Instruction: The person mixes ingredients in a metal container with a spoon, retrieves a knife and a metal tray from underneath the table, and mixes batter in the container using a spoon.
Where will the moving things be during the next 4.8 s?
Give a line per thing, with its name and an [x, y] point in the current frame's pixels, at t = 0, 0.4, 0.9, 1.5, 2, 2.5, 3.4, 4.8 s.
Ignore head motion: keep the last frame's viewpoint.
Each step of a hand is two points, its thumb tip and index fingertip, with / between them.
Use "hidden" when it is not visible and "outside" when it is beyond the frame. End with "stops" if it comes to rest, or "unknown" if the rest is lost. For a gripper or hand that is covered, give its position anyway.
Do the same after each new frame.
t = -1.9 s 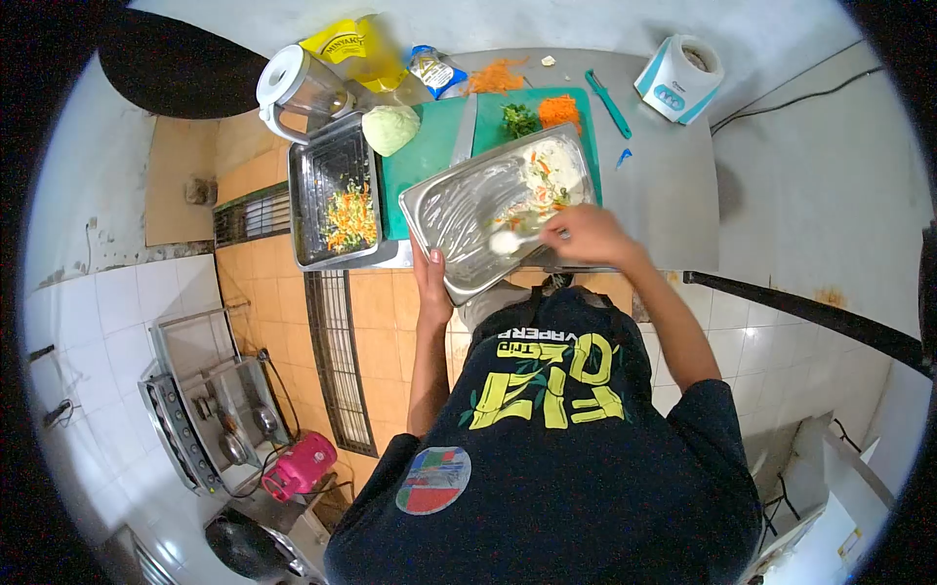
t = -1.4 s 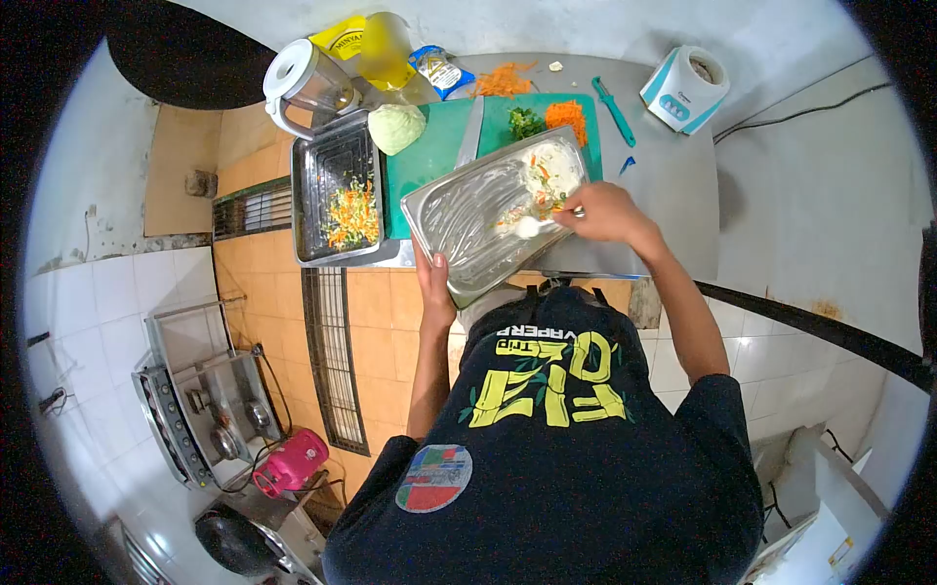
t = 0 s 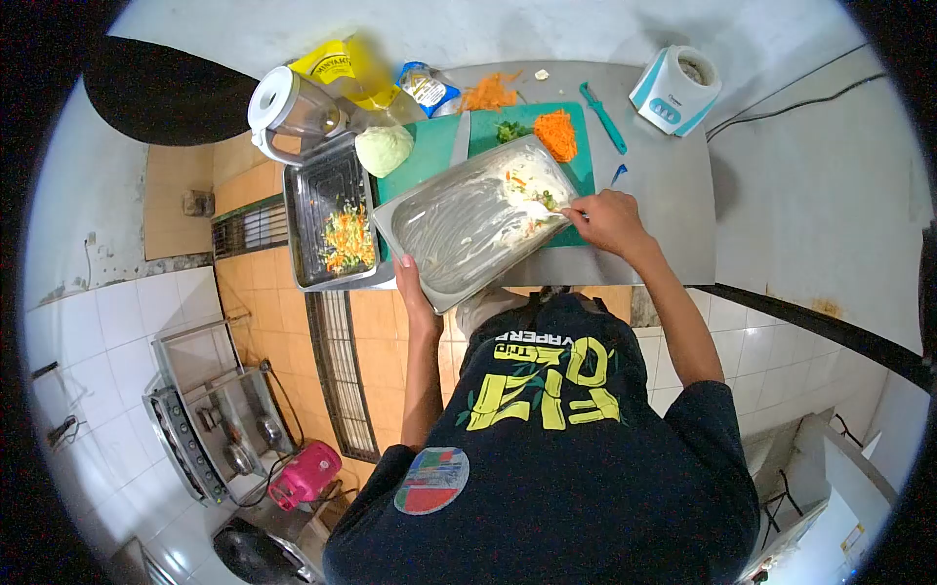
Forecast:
steel batter container: [476, 222] [471, 224] [483, 221] [484, 224] [485, 223] [472, 222] [465, 206] [515, 223]
metal spoon: [556, 212] [511, 205] [500, 223] [487, 245] [536, 216] [559, 202] [535, 189] [607, 216]
left hand: [401, 255]/[403, 234] [405, 257]/[402, 237] [406, 254]/[407, 235] [415, 258]/[409, 238] [410, 261]/[414, 239] [422, 270]/[405, 241] [386, 236]/[386, 230] [439, 246]/[448, 238]
right hand: [566, 214]/[576, 220] [517, 211]/[528, 214] [479, 251]/[481, 248] [520, 244]/[526, 247] [552, 225]/[562, 232] [565, 210]/[572, 208] [551, 189]/[547, 183] [619, 204]/[614, 206]

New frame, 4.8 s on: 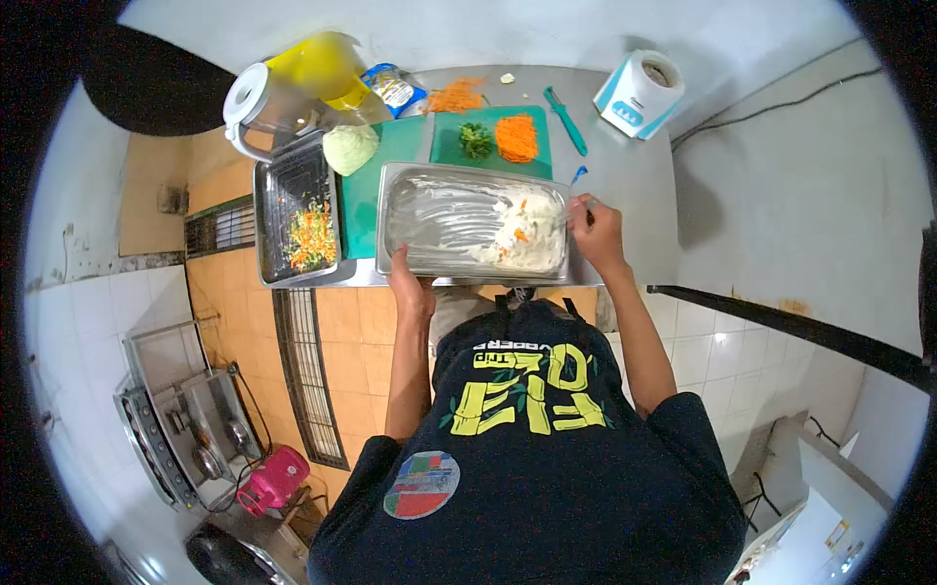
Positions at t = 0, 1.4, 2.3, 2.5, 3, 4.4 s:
steel batter container: [473, 221] [552, 218] [565, 202] [562, 203] stops
metal spoon: [564, 214] [634, 207] [629, 226] [619, 210] [634, 219] [626, 217]
left hand: [397, 242]/[407, 235] [511, 258]/[479, 247] [530, 236]/[504, 221] [531, 240]/[496, 224] [529, 238]/[491, 224] [517, 236]/[484, 220]
right hand: [576, 202]/[572, 204] [648, 205]/[646, 206] [643, 231]/[634, 226] [631, 208]/[620, 200] [651, 208]/[642, 202] [640, 203]/[630, 198]

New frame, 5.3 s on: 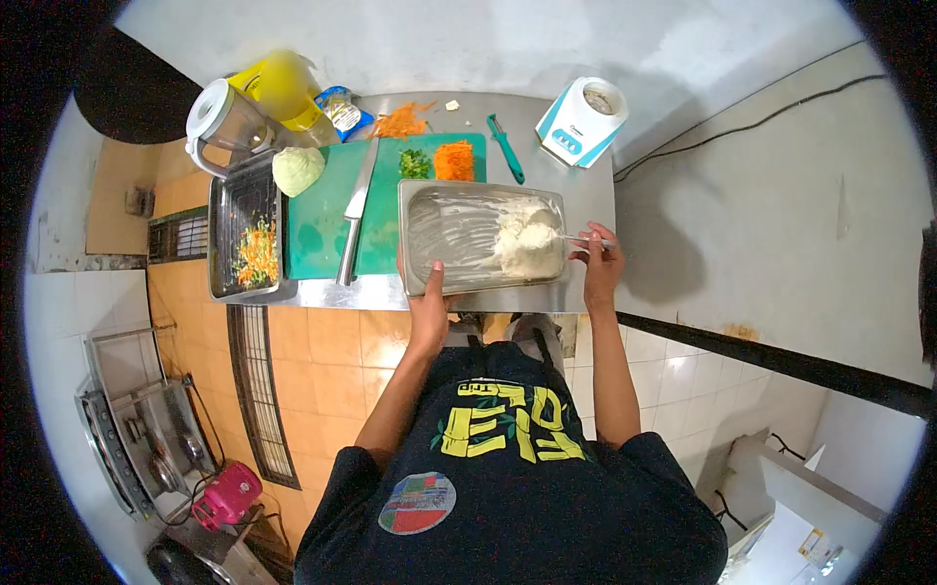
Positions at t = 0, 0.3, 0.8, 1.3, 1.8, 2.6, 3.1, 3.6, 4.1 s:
steel batter container: [482, 237] [489, 246] [511, 251] stops
metal spoon: [570, 238] [575, 249] [592, 252] stops
large steel kitchen knife: [357, 209] [357, 209] [357, 209] [357, 209] [357, 209] [354, 209] [344, 281] [350, 332] [332, 289]
left hand: [439, 265]/[417, 251] [438, 276]/[420, 258] [448, 289]/[445, 271] [390, 289]/[402, 283] [336, 264]/[327, 250] [355, 279]/[341, 245] [334, 348]/[320, 323] [361, 345]/[361, 349] [345, 310]/[348, 320]
right hand: [594, 233]/[589, 224] [585, 242]/[583, 236] [607, 248]/[615, 236] [615, 281]/[618, 272] [511, 367]/[507, 369] [369, 371]/[367, 362] [390, 321]/[388, 317] [417, 249]/[435, 239] [400, 254]/[407, 252]

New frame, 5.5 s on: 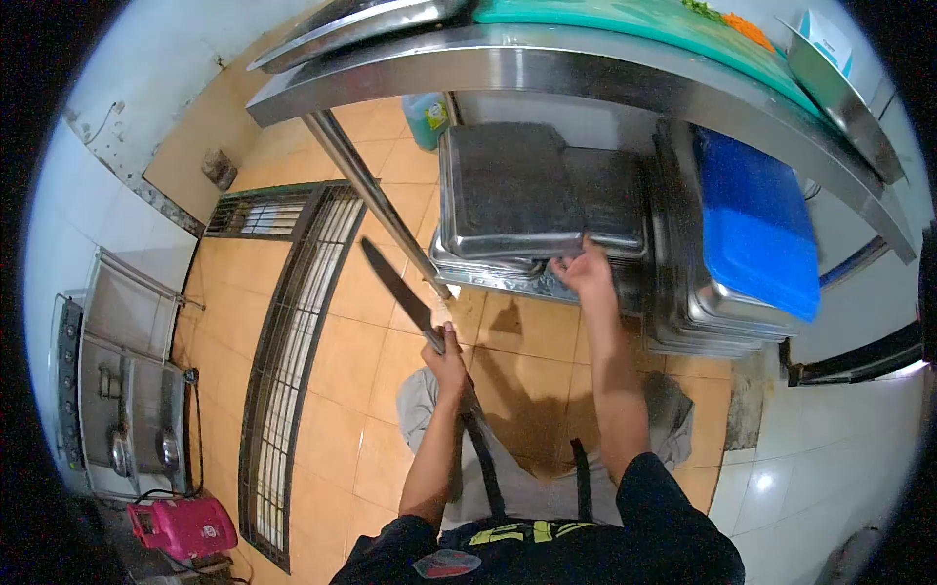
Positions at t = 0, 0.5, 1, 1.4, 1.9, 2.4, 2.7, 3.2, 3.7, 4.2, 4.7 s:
large steel kitchen knife: [407, 300] [375, 299] [174, 405] [46, 303] hidden [61, 227] hidden hidden hidden hidden outside
empty metal tray: [509, 190] [595, 204] outside hidden hidden hidden hidden hidden hidden hidden hidden
left hand: [446, 324]/[453, 341] [430, 324]/[442, 347] [235, 465]/[267, 462] unknown
right hand: [584, 236]/[577, 232] [641, 265]/[630, 272] unknown

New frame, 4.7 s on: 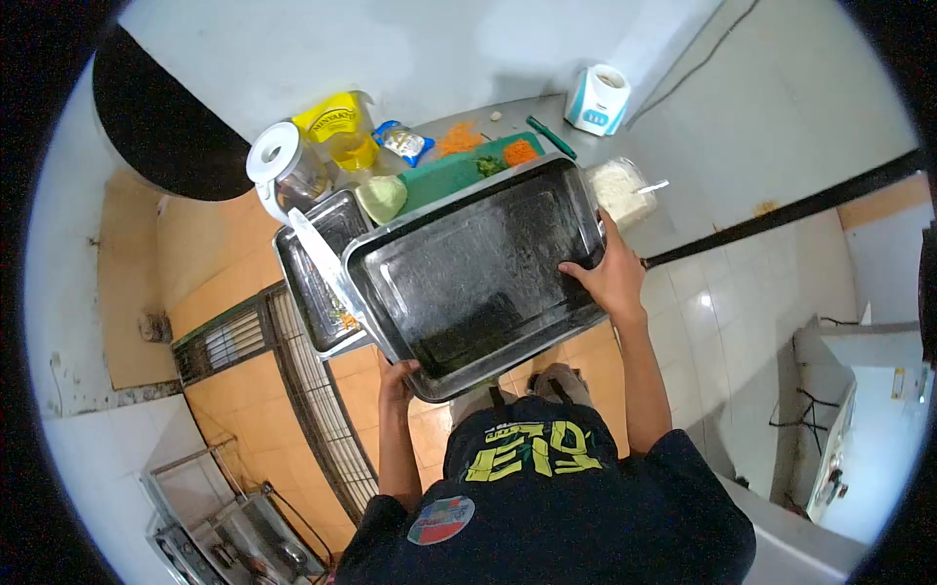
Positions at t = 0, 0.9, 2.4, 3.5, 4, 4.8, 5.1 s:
large steel kitchen knife: [334, 278] [369, 374] [400, 576] outside outside outside outside
empty metal tray: [476, 278] [507, 455] outside outside outside outside outside
left hand: [412, 366]/[401, 335] [410, 485]/[401, 457] outside outside outside outside outside
right hand: [568, 270]/[605, 212] [593, 465]/[577, 460] outside outside outside outside outside

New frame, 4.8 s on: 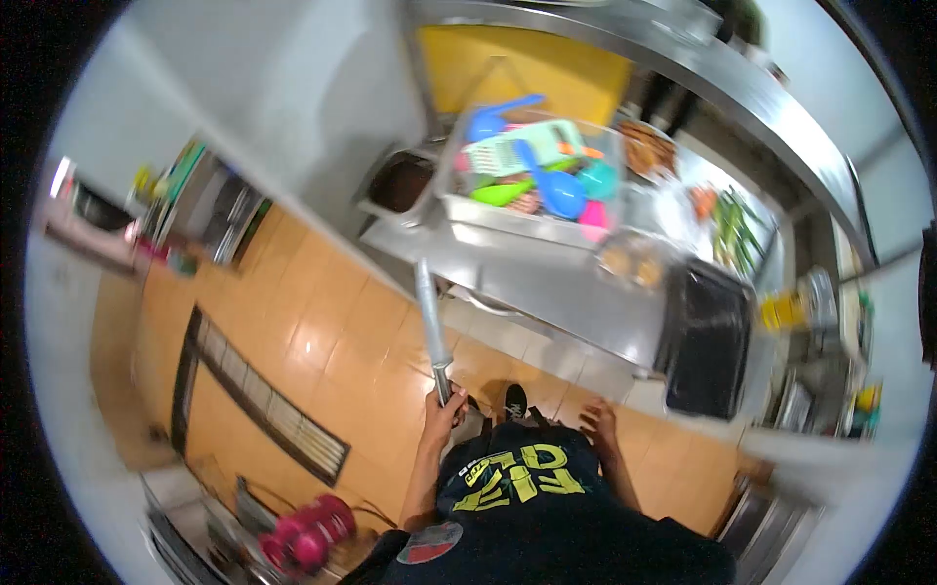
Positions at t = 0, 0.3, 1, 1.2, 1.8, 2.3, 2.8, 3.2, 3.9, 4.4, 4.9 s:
metal spoon: [230, 99] [230, 99] [230, 99] [230, 99] [230, 99] [230, 99] [230, 99] [232, 98] [221, 108] stops
large steel kitchen knife: [435, 336] [351, 357] [249, 267] [270, 224] [217, 190] [185, 177] [177, 180] stops
left hand: [464, 388]/[461, 397] [382, 400]/[383, 412] [241, 322]/[247, 317] [224, 294]/[231, 295] [198, 225]/[200, 223] [175, 196]/[175, 193] [185, 171]/[186, 170] [198, 142]/[201, 147] [193, 147]/[188, 154] stops
right hand: [601, 398]/[591, 400] [409, 379]/[402, 373] [244, 297]/[244, 303] [272, 247]/[270, 249] [208, 190]/[209, 192] [182, 182]/[186, 184] [182, 153]/[183, 158] [229, 89]/[230, 87] [215, 100]/[215, 104] stops

